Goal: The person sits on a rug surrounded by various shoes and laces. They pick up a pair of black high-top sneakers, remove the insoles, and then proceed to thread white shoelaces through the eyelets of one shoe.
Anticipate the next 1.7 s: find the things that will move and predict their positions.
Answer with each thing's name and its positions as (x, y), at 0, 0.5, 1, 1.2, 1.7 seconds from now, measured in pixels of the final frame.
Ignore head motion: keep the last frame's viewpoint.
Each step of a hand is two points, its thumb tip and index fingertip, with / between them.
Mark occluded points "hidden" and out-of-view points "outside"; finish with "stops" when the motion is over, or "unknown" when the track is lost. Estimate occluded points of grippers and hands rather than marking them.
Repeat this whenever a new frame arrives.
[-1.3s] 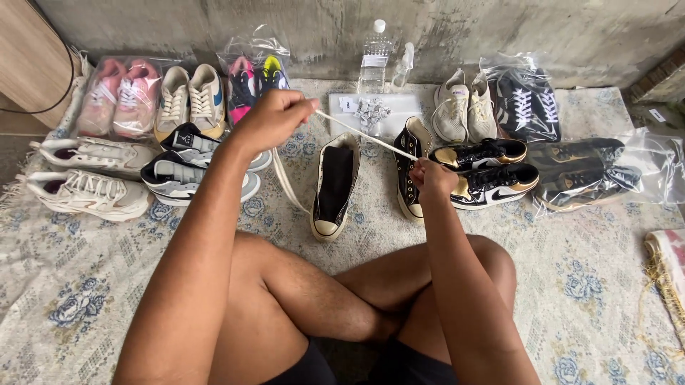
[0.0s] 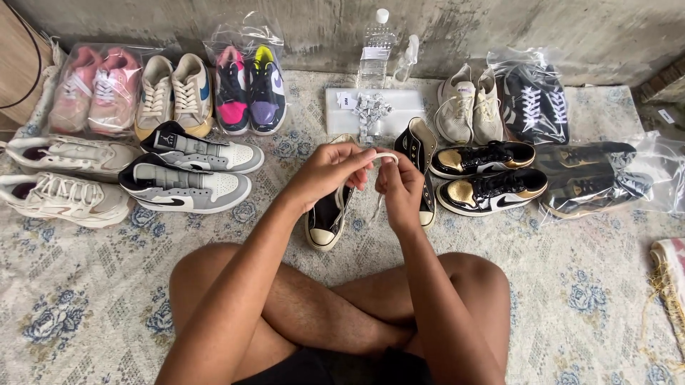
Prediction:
white shoelace: (382, 158) (375, 159) (357, 174) (355, 175) (329, 187)
left hand: (371, 154)/(370, 167) (377, 158)/(380, 175) (375, 138)/(381, 142) (361, 129)/(369, 126) (291, 151)/(294, 158)
right hand: (386, 159)/(374, 151) (380, 163)/(370, 124) (345, 189)/(343, 180) (344, 186)/(336, 187) (360, 209)/(362, 223)

